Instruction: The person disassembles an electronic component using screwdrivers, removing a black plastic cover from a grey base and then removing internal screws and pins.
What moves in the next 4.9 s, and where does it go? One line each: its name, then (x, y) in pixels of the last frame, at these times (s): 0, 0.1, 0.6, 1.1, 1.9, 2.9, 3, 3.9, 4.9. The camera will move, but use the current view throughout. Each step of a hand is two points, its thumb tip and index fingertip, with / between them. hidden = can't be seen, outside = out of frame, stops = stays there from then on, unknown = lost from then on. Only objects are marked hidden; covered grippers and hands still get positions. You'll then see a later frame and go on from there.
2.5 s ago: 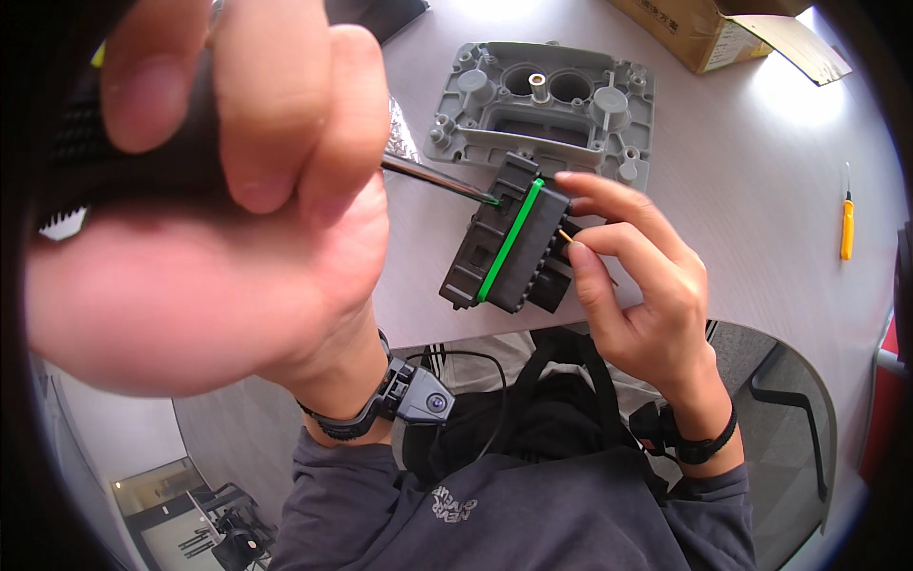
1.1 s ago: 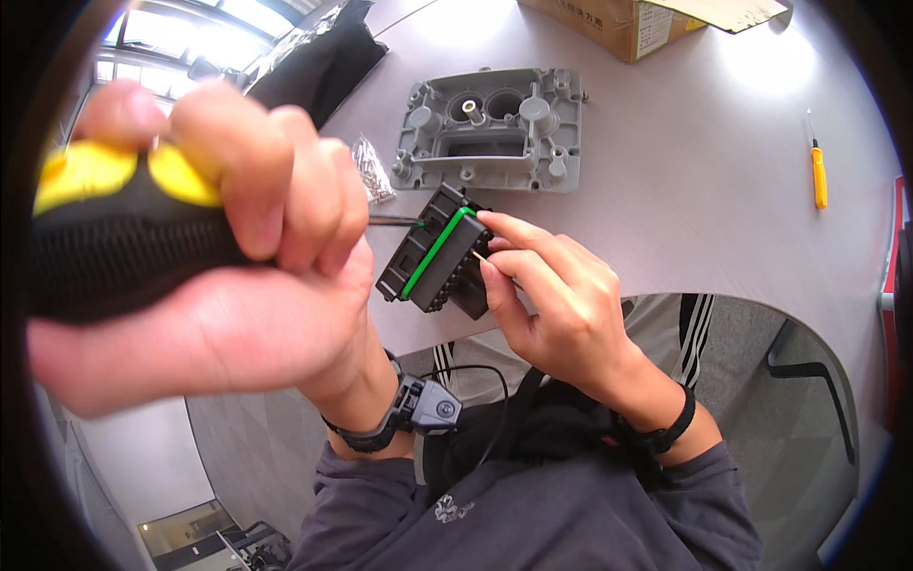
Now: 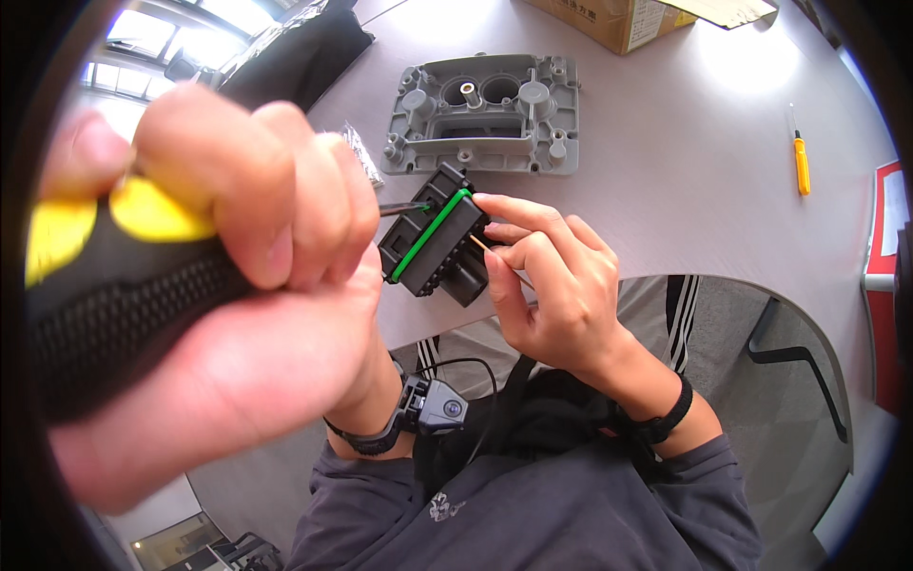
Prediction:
black and yellow screwdriver: (178, 278) (168, 244) (170, 300) (263, 465) (310, 350) (278, 357) (289, 369) (225, 331) (243, 308)
black connector block with green seal: (439, 237) (437, 235) (431, 235) (419, 238) (414, 216) (395, 261) (384, 258) (420, 251) (392, 286)
thin gold contact pin: (482, 244) (483, 242) (480, 250) (449, 260) (455, 241) (435, 290) hidden hidden (371, 192)
right hand: (490, 254)/(513, 263) (495, 253)/(517, 267) (500, 253)/(522, 272) (469, 271)/(487, 269) (472, 248)/(488, 247) (446, 305)/(447, 298) (437, 275)/(437, 272) (399, 137)/(406, 171) (380, 218)/(396, 232)

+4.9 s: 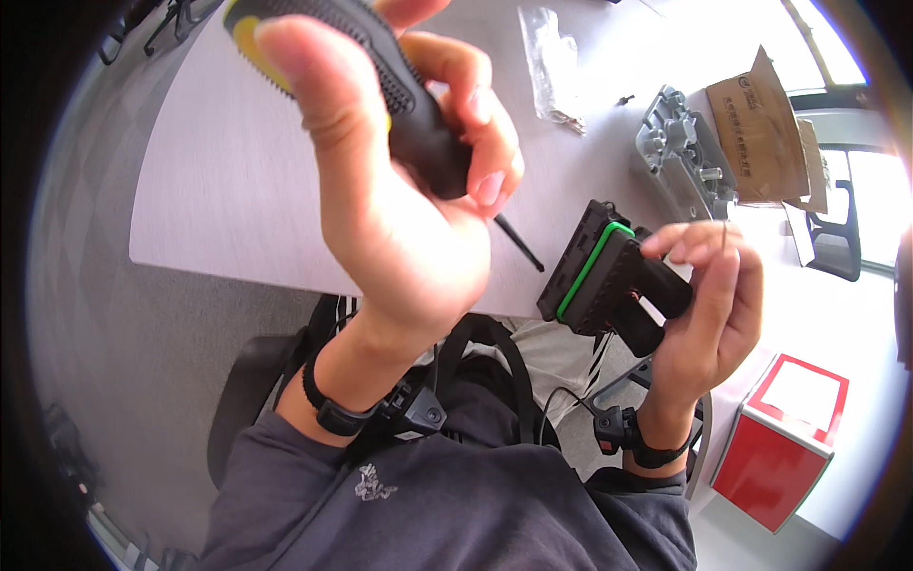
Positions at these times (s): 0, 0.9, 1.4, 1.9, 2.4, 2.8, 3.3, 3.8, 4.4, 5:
black and yellow screwdriver: (425, 143) (623, 117) (589, 116) (582, 116) (585, 111) (563, 153) (558, 193) (585, 219) (567, 226) (564, 219)
black connector block with green seal: (606, 278) (792, 213) (760, 230) (765, 235) (776, 255) (749, 256) (733, 238) (771, 275) (744, 267) (762, 263)
grey plastic base: (685, 154) (682, 193) (674, 227) (681, 229) (691, 224) (739, 241) (739, 241) (723, 232) (720, 239) (716, 238)
thin gold contact pin: (725, 233) (826, 103) (778, 112) (799, 116) (811, 124) (796, 116) (774, 107) (800, 170) (812, 221) (834, 237)
left hand: (194, 92)/(469, 0) (648, 147)/(627, 116) (607, 162)/(592, 145) (620, 162)/(606, 130) (630, 160)/(601, 137) (624, 195)/(589, 173) (618, 217)/(593, 191) (632, 242)/(607, 182) (614, 251)/(591, 199) (615, 241)/(598, 191)
right hand: (730, 267)/(696, 264) (826, 131)/(806, 144) (789, 124)/(769, 151) (804, 132)/(787, 155) (815, 135)/(796, 163) (787, 135)/(760, 167) (787, 129)/(750, 142) (844, 243)/(830, 241) (812, 236)/(794, 233) (829, 247)/(820, 251)

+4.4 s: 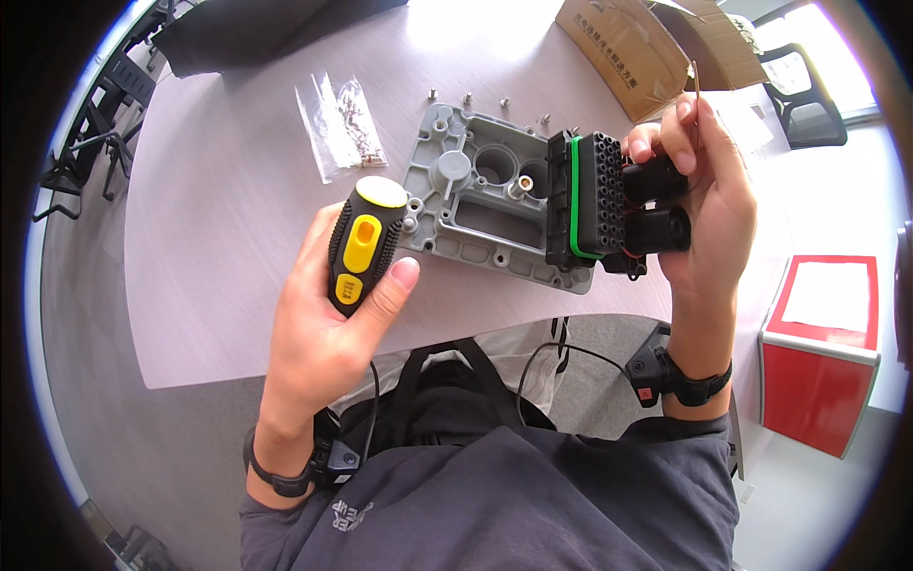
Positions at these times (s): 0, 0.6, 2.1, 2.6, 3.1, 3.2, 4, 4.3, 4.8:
black and yellow screwdriver: (357, 264) (347, 261) (432, 272) (433, 273) (432, 273) (414, 276) (314, 211) (280, 74) (391, 15)
black connector block with green seal: (602, 200) (638, 179) (590, 206) (583, 200) (584, 195) (581, 196) (566, 199) stops
grey plastic base: (496, 197) (499, 197) (528, 233) stops
thin gold contact pin: (696, 86) (747, 89) (720, 101) (719, 93) (716, 108) (700, 102) (690, 115) (685, 121) (660, 174)
left hand: (410, 264)/(387, 223) (403, 255)/(388, 213) (482, 285)/(465, 251) (479, 291)/(464, 259) (476, 292)/(461, 258) (456, 290)/(446, 247) (363, 194)/(362, 167) outside outside
right hand: (709, 106)/(675, 116) (749, 107)/(734, 120) (730, 108)/(697, 117) (725, 117)/(696, 126) (721, 130)/(688, 135) (713, 131)/(676, 137) (709, 123)/(667, 123) (708, 152)/(703, 120) (675, 183)/(684, 173)

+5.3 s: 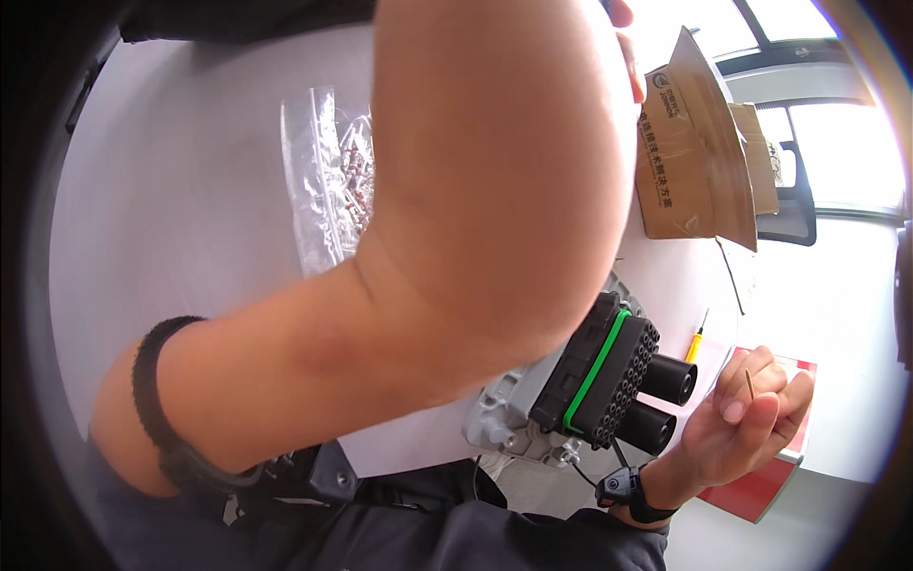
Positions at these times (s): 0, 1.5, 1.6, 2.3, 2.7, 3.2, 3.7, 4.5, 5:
black and yellow screwdriver: hidden (723, 82) (707, 104) (575, 107) (603, 134) (592, 131) (592, 118) (592, 123) (592, 127)
black connector block with green seal: (606, 378) (625, 393) (623, 386) (618, 377) (610, 373) (605, 375) stops
thin gold contact pin: (749, 385) (681, 375) (682, 376) (689, 375) (725, 323) (665, 369) (652, 352) (649, 355) (646, 357)
left hand: outside/(654, 108) (663, 15)/(621, 183) outside/(603, 152) outside/(640, 68) unknown
right hand: (771, 399)/(767, 407) (754, 362)/(698, 364) (745, 359)/(698, 359) (744, 336)/(701, 347) (761, 342)/(740, 309) (734, 340)/(689, 347) (677, 354)/(681, 351) (660, 356)/(669, 368) (659, 350)/(674, 373)

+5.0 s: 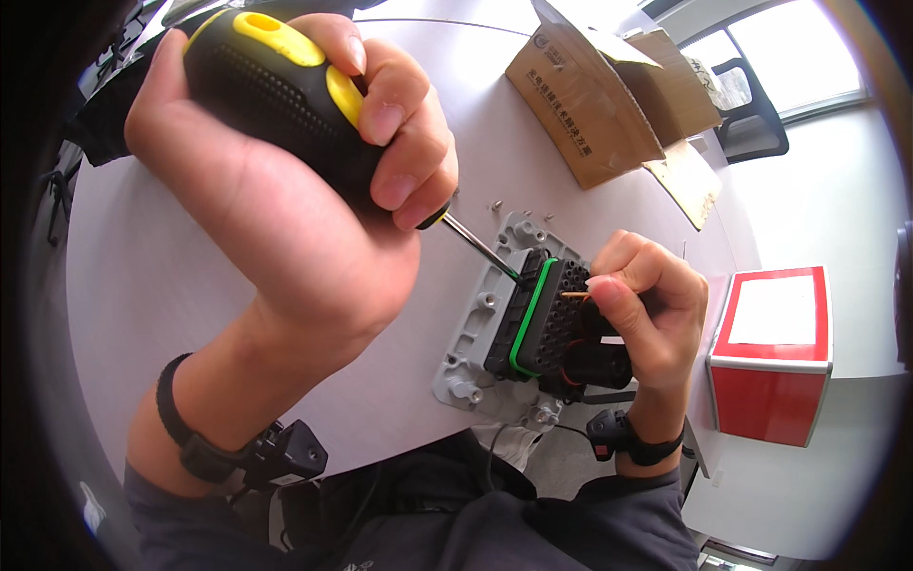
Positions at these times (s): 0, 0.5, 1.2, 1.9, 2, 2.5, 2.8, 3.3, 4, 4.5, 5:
black and yellow screwdriver: (321, 131) (327, 129) (389, 93) (459, 144) (468, 191) (511, 178) (515, 254) (517, 255) (471, 455) (97, 300) (325, 224)
black connector block with green seal: (549, 324) (545, 325) (552, 322) (546, 327) (546, 327) (550, 333) (546, 338) (552, 339) (565, 343) (583, 350) (605, 346)
grey plastic base: (498, 324) (498, 324) (498, 324) (498, 324) (498, 324) (498, 324) (498, 324) (498, 324) (498, 324) (539, 347) (585, 346)
thin gold contact pin: (575, 294) (573, 296) (575, 288) (586, 274) (589, 281) hidden hidden hidden (569, 366) (617, 345) (622, 324)
left hand: (194, 56)/(347, 80) (222, 5)/(372, 72) unknown
right hand: (583, 283)/(615, 303) (583, 291)/(614, 308) (580, 279)/(623, 299) (602, 257)/(616, 292) (606, 254)/(618, 290) (592, 263)/(623, 289) (580, 274)/(615, 295) (574, 263)/(609, 274) (592, 361)/(615, 374) (633, 363)/(639, 350) (635, 334)/(648, 324)

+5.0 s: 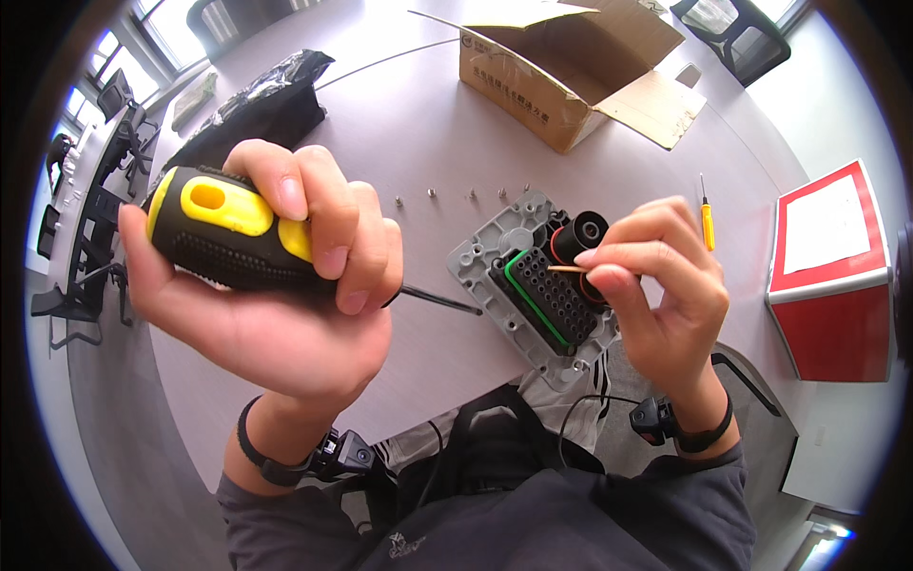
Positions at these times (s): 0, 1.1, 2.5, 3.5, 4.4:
black and yellow screwdriver: (268, 246) (411, 302) hidden (376, 316) (376, 316)
black connector block with green seal: (552, 293) (568, 287) (348, 512) (304, 433) (300, 447)
grey plastic base: (531, 295) (531, 301) (551, 296) stops
thin gold contact pin: (566, 268) (601, 209) hidden (331, 387) (357, 373)
left hand: (129, 215)/(285, 217) (420, 321)/(408, 283) (370, 537)/(269, 519) (291, 476)/(243, 414) (311, 487)/(250, 421)
right hand: (585, 275)/(596, 262) (639, 196)/(619, 194) (416, 340)/(376, 361) (348, 374)/(326, 377) (381, 372)/(365, 362)

